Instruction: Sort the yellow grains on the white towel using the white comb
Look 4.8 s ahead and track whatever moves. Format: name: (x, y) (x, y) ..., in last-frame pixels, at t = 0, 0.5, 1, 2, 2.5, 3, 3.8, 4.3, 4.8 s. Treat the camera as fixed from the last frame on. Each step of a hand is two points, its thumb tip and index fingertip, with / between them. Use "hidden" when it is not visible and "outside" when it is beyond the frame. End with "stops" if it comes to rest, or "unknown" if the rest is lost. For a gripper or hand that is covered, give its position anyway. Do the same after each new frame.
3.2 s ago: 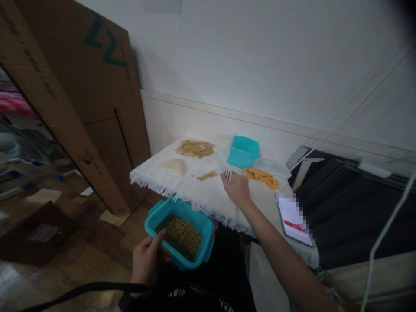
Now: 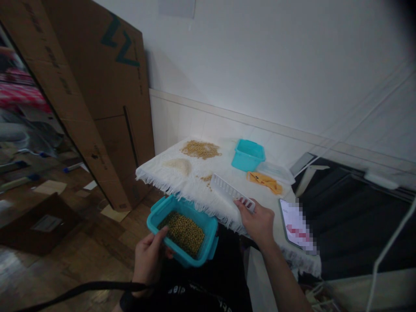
white slotted comb: (231, 194) (231, 192) (226, 189) (218, 201) (235, 183) (234, 186) (231, 191) (221, 191) (214, 200)
right hand: (237, 199)/(238, 203) (235, 197)/(236, 201) (231, 192)/(230, 195) (225, 204)/(221, 205) (240, 187)/(241, 192) (238, 190)/(239, 194) (235, 195)/(235, 198) (227, 196)/(227, 200) (222, 203)/(220, 206)

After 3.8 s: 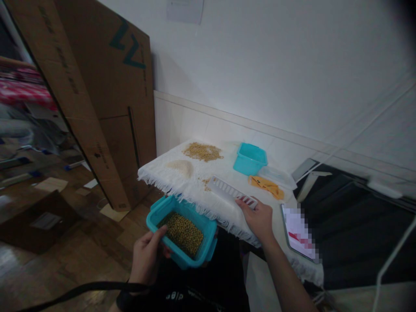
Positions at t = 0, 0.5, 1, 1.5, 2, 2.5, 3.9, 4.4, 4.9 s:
white slotted comb: (233, 194) (224, 194) (217, 203) (220, 179) (221, 180) (225, 184) (225, 190) (219, 191) (220, 180)
right hand: (238, 199)/(237, 201) (230, 200)/(229, 203) (224, 206)/(222, 209) (225, 182)/(226, 187) (226, 183)/(227, 189) (230, 187)/(230, 192) (230, 194)/(230, 197) (225, 196)/(224, 199) (224, 186)/(224, 189)

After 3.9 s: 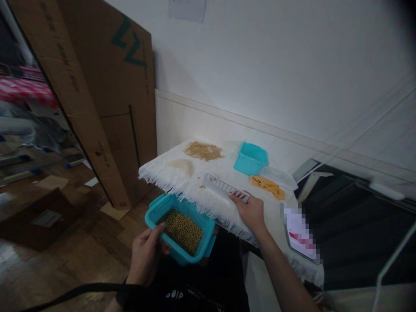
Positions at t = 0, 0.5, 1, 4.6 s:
white slotted comb: (226, 190) (220, 190) (221, 180) (225, 186)
small cluster of yellow grains: (202, 185) (214, 178) (202, 182) (203, 187)
right hand: (231, 194)/(231, 197) (226, 195)/(225, 198) (225, 186)/(225, 189) (231, 190)/(233, 196)

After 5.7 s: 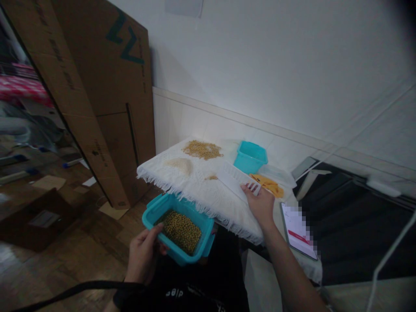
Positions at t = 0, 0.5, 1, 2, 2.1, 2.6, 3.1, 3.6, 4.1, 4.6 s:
white slotted comb: (239, 180) (237, 183) (237, 185) (234, 190) (232, 189) (218, 196) (234, 178) (231, 179) (233, 182) (235, 186)
left hand: (165, 223)/(162, 240) (164, 223)/(162, 240) (165, 223)/(160, 240) (165, 223)/(161, 239) (165, 222)/(161, 238) (165, 217)/(162, 232) (165, 215)/(162, 228) stops
right hand: (243, 183)/(244, 189) (241, 185)/(243, 191) (241, 188)/(243, 194) (238, 194)/(238, 198) (236, 194)/(236, 199) (224, 201)/(222, 203) (238, 181)/(239, 186) (236, 183)/(238, 190) (237, 185)/(239, 193) (238, 189)/(241, 197)

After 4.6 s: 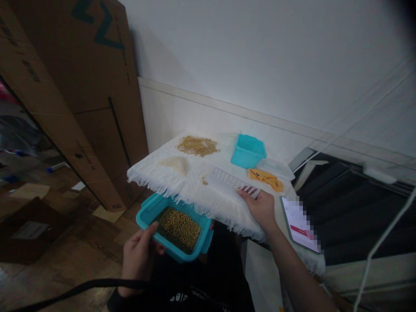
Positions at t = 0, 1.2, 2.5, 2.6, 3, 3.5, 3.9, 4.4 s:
white slotted comb: (235, 185) (222, 186) (225, 178) (223, 179) (222, 180) (220, 182) (218, 184) (218, 187)
small cluster of yellow grains: (205, 181) hidden (203, 181) (203, 181) (201, 183) (198, 186) (197, 188) (197, 192)
right hand: (239, 188)/(242, 196) (228, 189)/(229, 195) (229, 182)/(230, 187) (228, 182)/(229, 187) (227, 183)/(229, 188) (225, 186)/(228, 194) (224, 188)/(225, 193) (224, 190)/(224, 194)

